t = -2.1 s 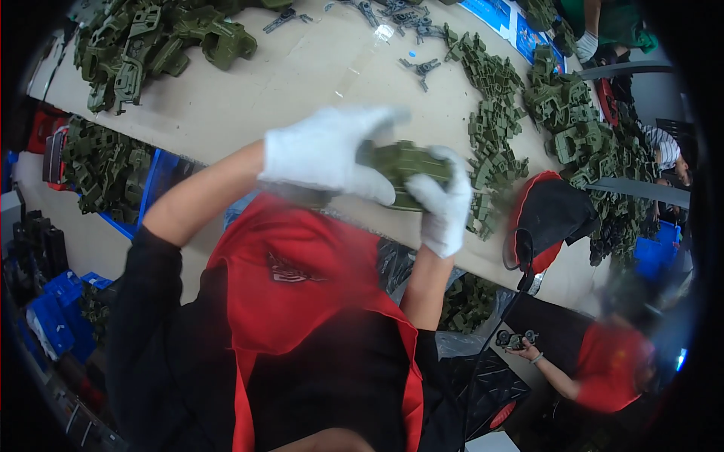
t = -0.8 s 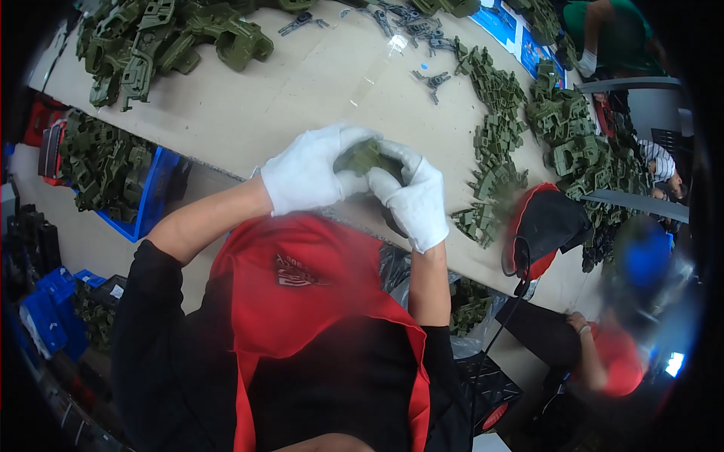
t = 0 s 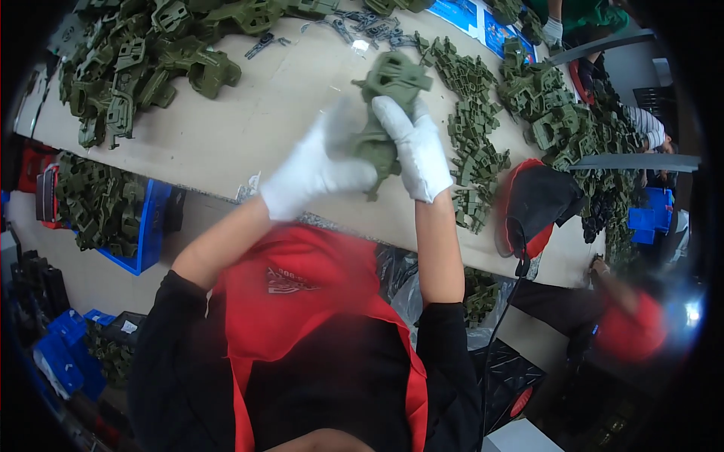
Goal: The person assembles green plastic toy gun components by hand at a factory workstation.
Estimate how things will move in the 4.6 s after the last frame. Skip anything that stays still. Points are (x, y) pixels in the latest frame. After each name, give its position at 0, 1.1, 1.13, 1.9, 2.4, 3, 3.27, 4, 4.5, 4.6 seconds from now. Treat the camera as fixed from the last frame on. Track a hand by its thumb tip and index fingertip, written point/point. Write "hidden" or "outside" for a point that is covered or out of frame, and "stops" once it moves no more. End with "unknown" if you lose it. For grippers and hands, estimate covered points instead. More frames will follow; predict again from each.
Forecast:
green plastic toy body, assembled: (385, 119) (381, 144) (382, 141) (566, 130) hidden hidden hidden hidden hidden hidden
green plastic shell half with peg: hidden hidden hidden outside outside (377, 6) (341, 94) (343, 120) (298, 151) (301, 148)
green plastic shell half: hidden hidden hidden outside outside outside (355, 84) (371, 122) (372, 111) (354, 100)
left hand: (362, 130)/(346, 98) (374, 171)/(377, 126) (374, 170)/(375, 124) (301, 149)/(296, 124) (301, 148)/(295, 129) (304, 117)/(292, 91) (320, 110)/(332, 64) (364, 144)/(350, 105) (283, 176)/(318, 131) (259, 153)/(316, 119)
right hand: (376, 107)/(386, 92) (373, 149)/(401, 110) (377, 146)/(400, 108) (609, 133)/(602, 125) (440, 4)/outside (366, 29)/(385, 12) (301, 166)/(310, 130) (356, 167)/(380, 120) (372, 130)/(383, 108) (375, 96)/(391, 78)

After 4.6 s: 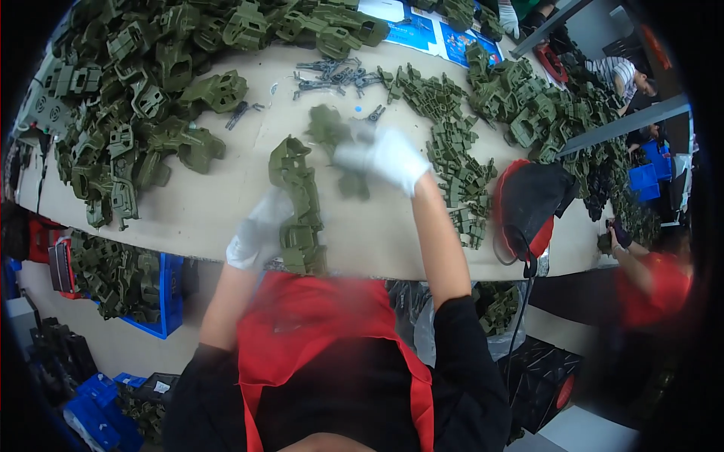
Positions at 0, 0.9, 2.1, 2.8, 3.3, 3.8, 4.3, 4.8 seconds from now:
green plastic shell half with peg: (297, 203) (320, 197) (300, 192) (298, 203) (297, 209) (294, 207) (289, 209) (283, 201)
green plastic shell half: (337, 149) (332, 140) (332, 140) (332, 140) (332, 140) (332, 140) (344, 129) (291, 195)
small green plastic insert: hidden (338, 181) (305, 152) (302, 161) (311, 169) (300, 161) (286, 159) hidden
small green plastic insert: hidden hidden (461, 116) (329, 231) (328, 230) (328, 228) (311, 237) hidden
left hand: (257, 223)/(304, 178) (330, 208)/(311, 179) (313, 193)/(285, 161) (314, 206)/(263, 165) (314, 214)/(261, 173) (309, 206)/(279, 175) (246, 187)/(289, 175) (288, 215)/(296, 171)
right hand: (354, 143)/(367, 121) (333, 179)/(344, 174) (444, 117)/(449, 119) (334, 234)/(341, 228) (332, 236)/(336, 231) (329, 244)/(333, 214) (339, 115)/(345, 106) (314, 199)/(309, 178)

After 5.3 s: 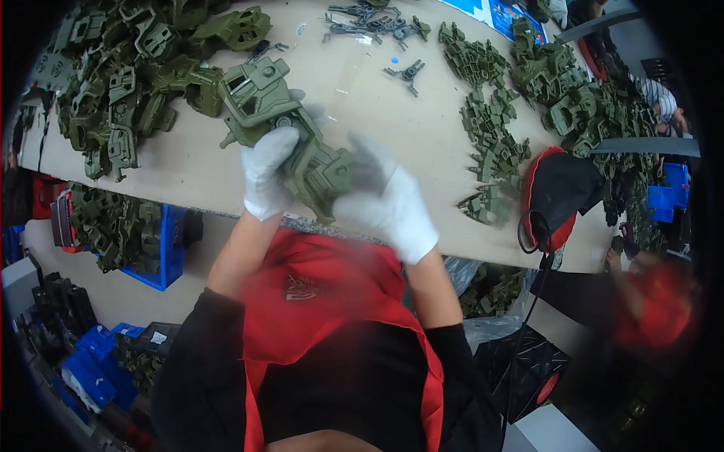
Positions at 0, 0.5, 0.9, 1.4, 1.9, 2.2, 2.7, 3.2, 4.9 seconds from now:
green plastic shell half with peg: (281, 145) (362, 197) (373, 208) (366, 204) (373, 202) (395, 211) (378, 228) (357, 238) (362, 197)
green plastic shell half: (292, 133) (365, 178) (374, 187) (373, 178) (379, 173) (390, 191) (374, 207) (359, 222) (363, 179)
left hand: (292, 134)/(292, 93) (326, 232)/(329, 190) (368, 240)/(357, 188) (388, 216)/(375, 172) (398, 209)/(397, 158) (380, 239)/(377, 165) (375, 248)/(371, 186) (367, 261)/(368, 213) (360, 210)/(360, 165)
right hand: (337, 181)/(354, 133) (388, 214)/(389, 153) (375, 236)/(377, 177) (381, 192)/(396, 135) (396, 177)/(408, 131) (409, 211)/(410, 148) (397, 212)/(397, 165) (371, 244)/(376, 191) (368, 197)/(375, 144)

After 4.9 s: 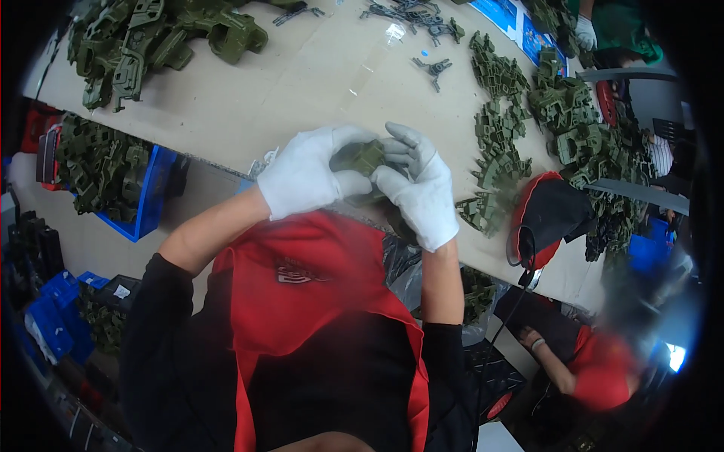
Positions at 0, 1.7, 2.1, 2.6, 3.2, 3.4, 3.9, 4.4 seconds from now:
green plastic shell half with peg: hidden outside (439, 8) (333, 105) (315, 145) (323, 146) (349, 136) (352, 134)
green plastic shell half: hidden outside (466, 1) (361, 100) (432, 73) stops
small green plastic insert: hidden hidden hidden hidden hidden (482, 74) (394, 121) (395, 116)
left hand: (364, 186)/(371, 144) (300, 138)/(292, 112) (311, 111)/(304, 85) (349, 155)/(327, 85) (294, 104)/(335, 107) (331, 131)/(346, 112) (363, 154)/(353, 107) (364, 153)/(361, 111)
right hand: (374, 176)/(389, 127) outside (480, 30)/(451, 19) (353, 156)/(375, 110) (470, 77)/(477, 75) (470, 78)/(477, 73) (385, 124)/(401, 124) (388, 121)/(397, 122)

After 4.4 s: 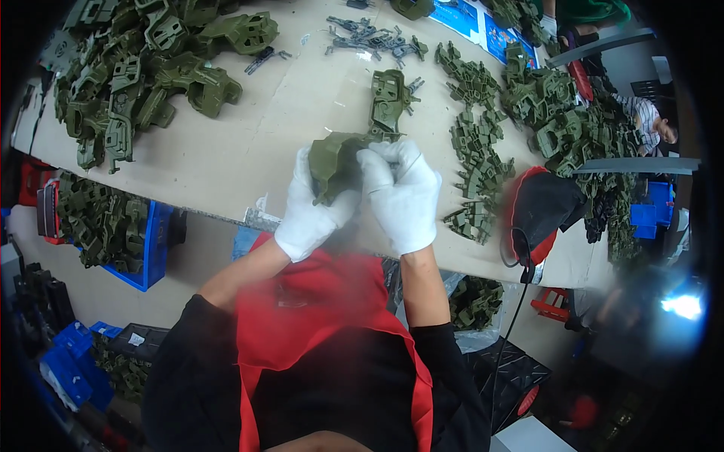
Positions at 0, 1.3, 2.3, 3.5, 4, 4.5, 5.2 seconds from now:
green plastic shell half with peg: (334, 172) (314, 152) (305, 152) (299, 162) (295, 160) (289, 151) (359, 233)
green plastic shell half: (388, 107) (388, 107) (388, 107) (374, 134) (318, 154) (322, 143) (376, 220)
small green plastic insert: (371, 149) (332, 105) (324, 109) (314, 110) hidden hidden hidden
small green plastic insert: hidden (361, 191) (338, 184) (327, 197) hidden hidden hidden
left hand: (348, 189)/(339, 148) (327, 145)/(311, 120) (319, 153)/(286, 117) (249, 143)/(302, 119) (321, 172)/(321, 128) (297, 139)/(302, 104) (347, 259)/(349, 191)
right hand: (365, 154)/(373, 154) (351, 198)/(361, 186) (335, 190)/(341, 188) (384, 125)/(390, 113) (340, 162)/(338, 140) (331, 198)/(352, 152) (367, 260)/(371, 203)

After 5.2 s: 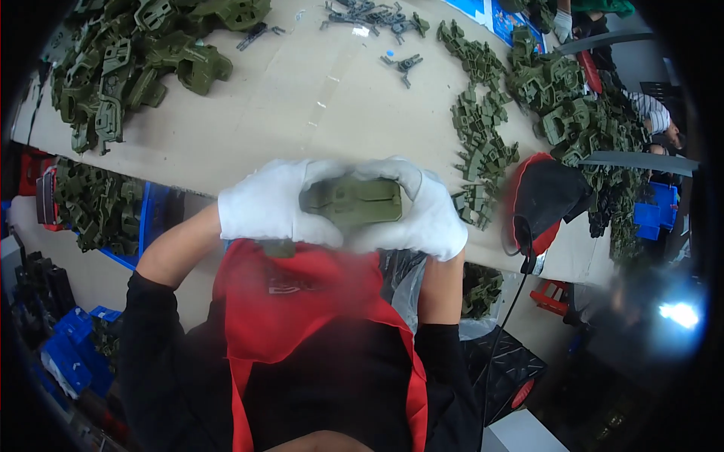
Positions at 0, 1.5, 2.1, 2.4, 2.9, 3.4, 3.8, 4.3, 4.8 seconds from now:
green plastic shell half with peg: (348, 211) (339, 221) (364, 176) (334, 169) (329, 173) (324, 181) (336, 167) (371, 113) (567, 105)
green plastic shell half: (351, 191) (340, 203) (365, 158) (336, 157) (332, 156) (341, 174) (351, 162) (391, 114) (575, 103)
left hand: (334, 239)/(340, 167) (354, 237)/(346, 187) (323, 200)/(303, 114) (317, 179)/(302, 122) (327, 184)/(324, 121) (322, 191)/(337, 126) (333, 188)/(360, 121) (378, 189)/(363, 132) (301, 141)/(272, 113)
right hand: (356, 241)/(362, 180) (354, 229)/(364, 162) (432, 179)/(441, 145) (387, 174)/(409, 145) (340, 174)/(342, 130) (337, 225)/(356, 137) (326, 196)/(350, 144) (371, 116)/(376, 97) (581, 72)/(595, 77)

